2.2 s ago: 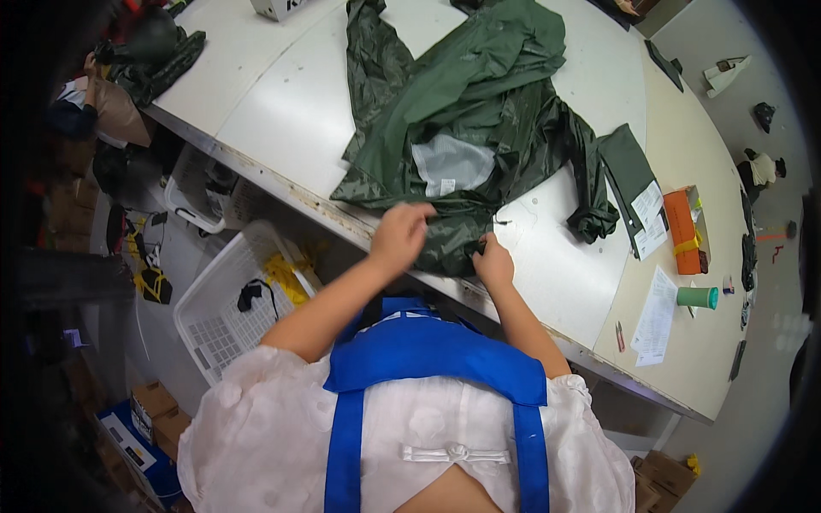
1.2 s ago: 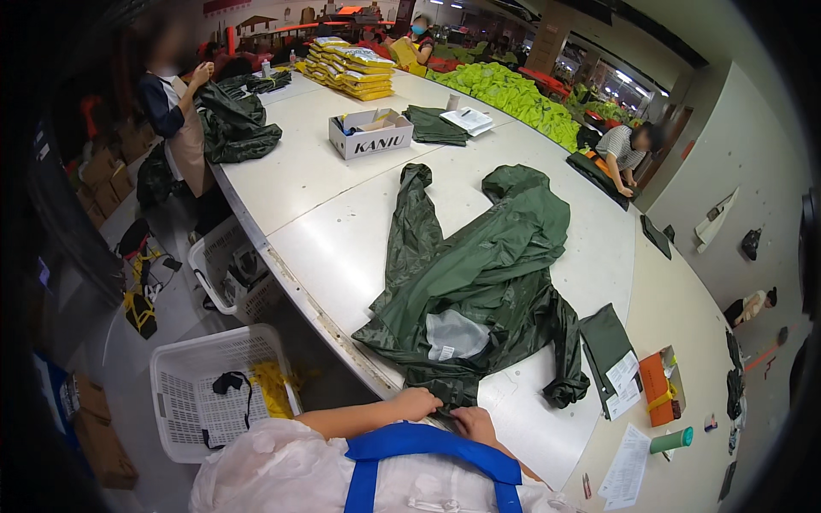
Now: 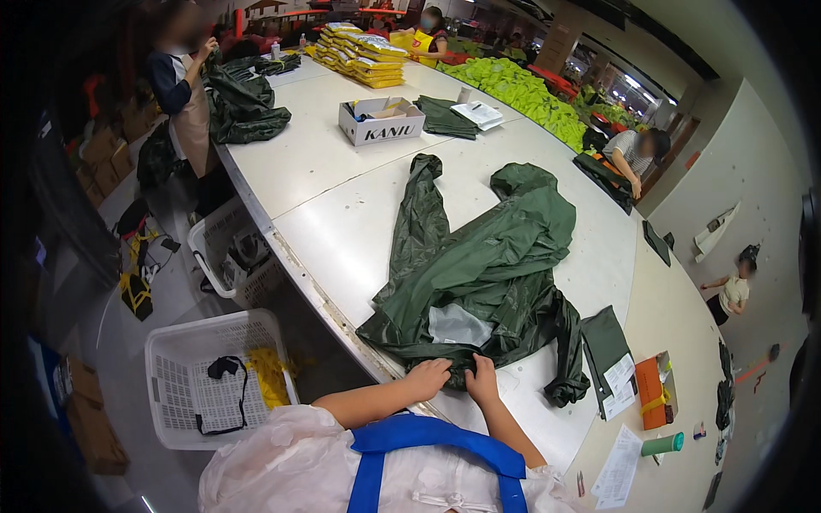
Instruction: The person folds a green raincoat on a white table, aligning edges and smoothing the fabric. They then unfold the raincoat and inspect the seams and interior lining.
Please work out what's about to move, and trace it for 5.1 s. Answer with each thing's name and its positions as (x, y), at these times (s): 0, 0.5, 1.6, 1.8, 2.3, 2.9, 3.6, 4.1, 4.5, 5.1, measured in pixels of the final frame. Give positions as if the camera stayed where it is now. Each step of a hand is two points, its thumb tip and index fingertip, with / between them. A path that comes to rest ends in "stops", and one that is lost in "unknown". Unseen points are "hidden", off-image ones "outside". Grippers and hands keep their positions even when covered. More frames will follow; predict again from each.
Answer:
green raincoat: (480, 276) (477, 275) (475, 291) (472, 291) (474, 298) (472, 300) (473, 297) (478, 303) (475, 309) (495, 320)
left hand: (441, 385)/(444, 373) (447, 378)/(445, 372) (427, 373)/(430, 363) (426, 367)/(427, 358) (466, 393)/(472, 383) (459, 389)/(463, 386) (464, 390)/(460, 388) (403, 336)/(399, 335) (458, 392)/(475, 379) (531, 409)/(538, 398)
right hand: (467, 370)/(476, 355) (461, 378)/(467, 373) (466, 389)/(475, 383) (465, 380)/(472, 378) (494, 363)/(502, 353) (482, 395)/(485, 379) (474, 392)/(480, 385) (504, 394)/(509, 391) (512, 389)/(527, 376) (579, 406)/(575, 396)

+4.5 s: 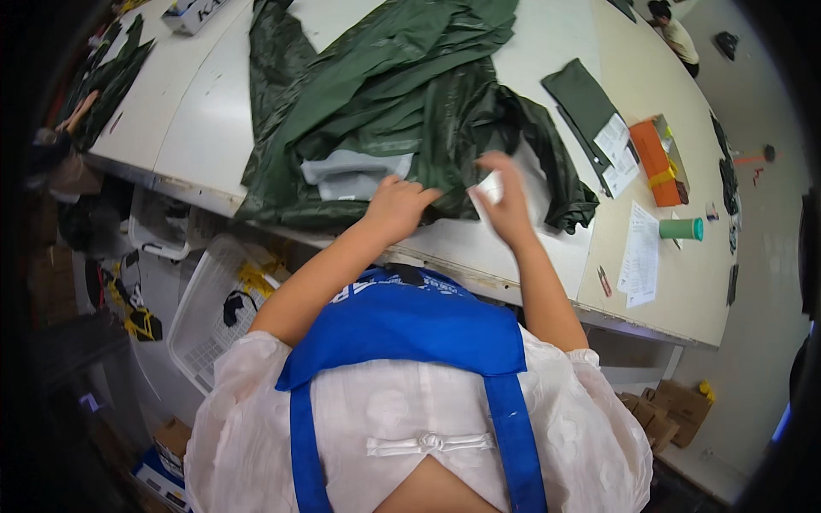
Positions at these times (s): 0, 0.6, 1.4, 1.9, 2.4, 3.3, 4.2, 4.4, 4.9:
green raincoat: (391, 109) (414, 116) (454, 114) (480, 133) (500, 143) (480, 140) (475, 135) (466, 128) (457, 120)
small red thread snips: (604, 281) (604, 281) (604, 281) (621, 241) (614, 244) (594, 246) (618, 252) (588, 219) (614, 229)
left hand: (417, 219)/(432, 194) (515, 218)/(519, 201) (540, 209)/(540, 194) (552, 227)/(558, 209) (569, 247)/(574, 219) (557, 232)/(563, 210) (560, 242)/(562, 215) (552, 233)/(557, 208) (497, 224)/(516, 220)
right hand: (482, 195)/(494, 172) (578, 202)/(570, 187) (588, 292)/(594, 281) (600, 239)/(608, 229) (608, 235)/(594, 219) (574, 248)/(591, 235) (585, 241)/(595, 232) (563, 249)/(558, 207) (574, 220)/(595, 223)

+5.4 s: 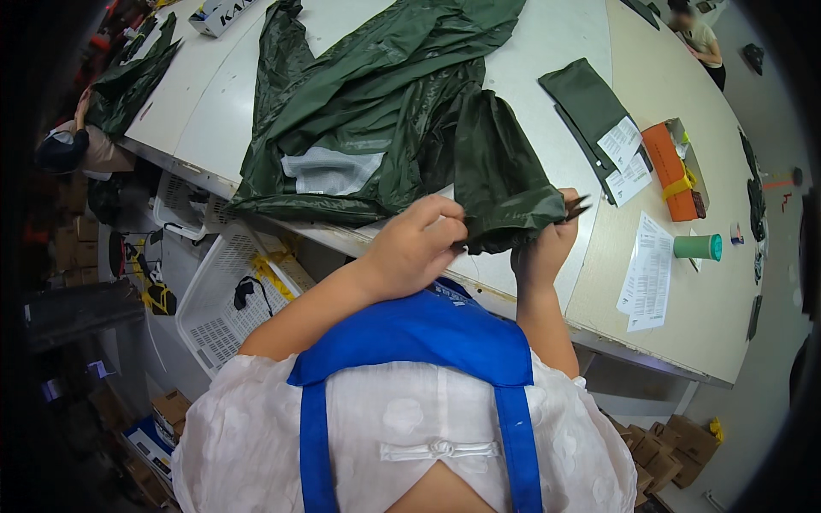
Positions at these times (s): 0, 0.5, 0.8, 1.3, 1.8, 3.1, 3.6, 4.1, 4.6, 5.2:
green raincoat: (375, 105) (370, 106) (381, 98) (448, 122) (420, 87) (351, 79) (335, 79) (343, 85) stops
small red thread snips: (573, 209) (629, 188) (693, 201) (430, 207) hidden (307, 169) (310, 160) (314, 154) (318, 182) (306, 181)
left hand: (454, 250)/(447, 241) (449, 321)/(470, 283) (317, 233)/(313, 202) (376, 202)/(379, 188) (296, 127)/(291, 114) (309, 199)/(316, 175) (301, 192)/(310, 164) (308, 189)/(314, 179) (310, 192)/(315, 185) (308, 198)/(311, 190)
right hand: (527, 205)/(545, 207) (600, 186)/(612, 180) (705, 197)/(697, 188) (432, 216)/(426, 199) (421, 164)/(423, 157) (326, 181)/(306, 149) (316, 172)/(317, 166) (317, 166)/(322, 162) (330, 206)/(342, 174) (322, 202)/(331, 177)

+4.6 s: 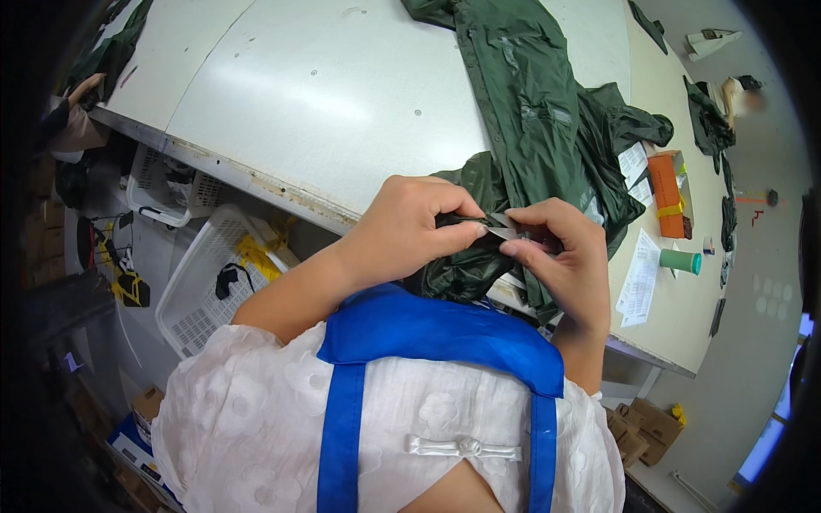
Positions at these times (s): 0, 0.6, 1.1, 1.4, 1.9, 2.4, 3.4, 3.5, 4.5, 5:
green raincoat: (536, 126) (538, 127) (539, 125) (538, 125) (541, 124) (536, 124) (530, 127) (530, 125) (543, 107) (538, 118)
small red thread snips: (518, 233) (514, 234) (525, 226) (515, 232) (539, 237) (542, 230) (553, 221) (539, 223) (483, 197) (491, 200)
left hand: (475, 230)/(474, 221) (475, 237)/(473, 227) (478, 231)/(483, 215) (477, 233)/(477, 223) (477, 234)/(477, 221) (380, 178)/(400, 163) (465, 243)/(464, 194) (463, 240)/(463, 195) (384, 144)/(380, 133) (241, 228)/(245, 198)
right hand: (502, 250)/(516, 218) (501, 247)/(511, 222) (512, 244)/(527, 218) (514, 245)/(525, 222) (503, 240)/(514, 205) (506, 239)/(515, 227) (518, 252)/(536, 196) (510, 260)/(523, 203) (457, 199)/(467, 187) (492, 196)/(507, 184)

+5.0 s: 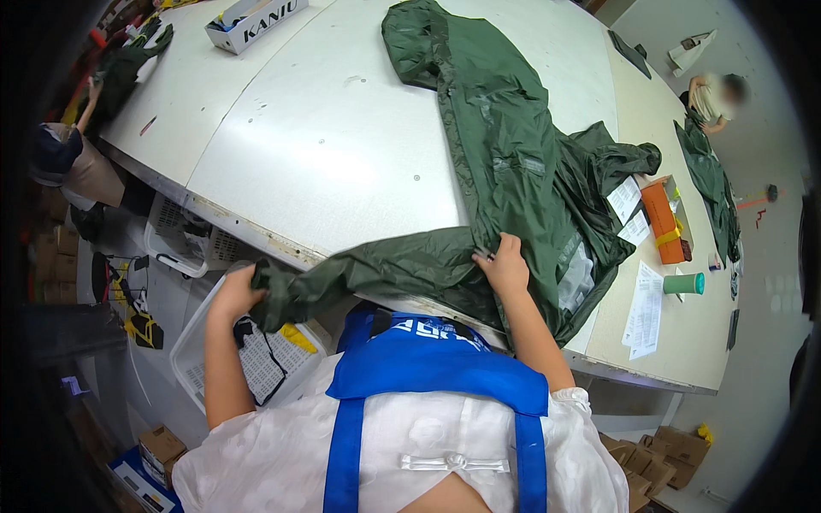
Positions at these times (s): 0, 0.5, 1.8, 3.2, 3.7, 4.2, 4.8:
green raincoat: (520, 173) (494, 174) (503, 205) (511, 209) (503, 215) (504, 210) (504, 206)
small red thread snips: (485, 254) (520, 324) (554, 265) (553, 302) (565, 255) (571, 249) (562, 247)
left hand: (258, 283)/(260, 256) (400, 128)/(410, 141) (418, 258)/(432, 227) (441, 255)/(452, 249) (443, 213)/(445, 207) (448, 245)/(464, 210) (425, 241)/(431, 195)
right hand: (485, 250)/(498, 238) (507, 332)/(509, 326) (553, 273)/(555, 246) (543, 290)/(547, 283) (542, 251)/(551, 247) (551, 241)/(561, 238) (540, 248)/(538, 239)

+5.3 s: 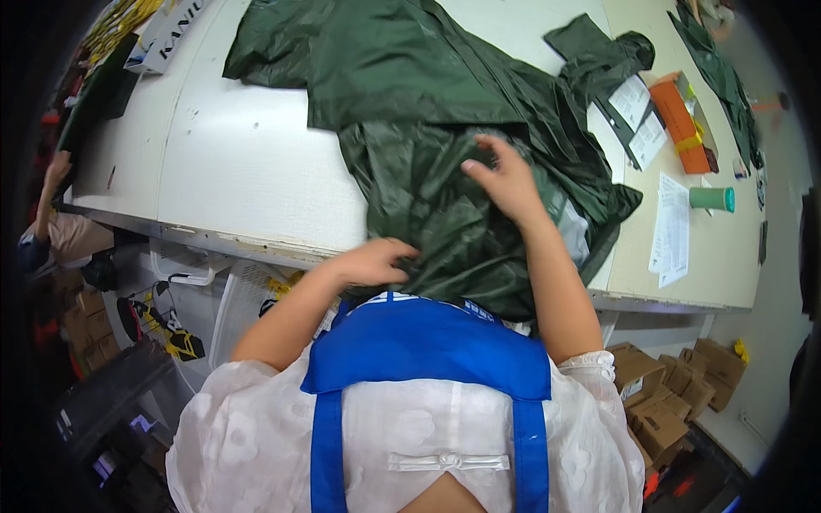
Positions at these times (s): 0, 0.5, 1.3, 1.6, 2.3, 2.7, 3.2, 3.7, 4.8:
green raincoat: (449, 135) (442, 127) (352, 145) (353, 153) (352, 160) (351, 160) (352, 159) (360, 155) (365, 153)
small red thread snips: (491, 160) (450, 230) (397, 192) (398, 202) (369, 218) (372, 216) (367, 220) (372, 226) (580, 218)
left hand: (403, 275)/(415, 252) (329, 121)/(307, 125) (310, 188)/(319, 184) (318, 198)/(328, 202) (327, 206)/(330, 213) (329, 206)/(330, 211) (334, 208)/(325, 220) (340, 213)/(340, 217) (248, 183)/(278, 158)
right hand: (466, 172)/(478, 143) (445, 244)/(440, 222) (370, 202)/(357, 165) (377, 212)/(360, 185) (380, 235)/(356, 196) (382, 234)/(360, 196) (382, 236)/(361, 201) (381, 233)/(363, 201) (560, 236)/(555, 225)

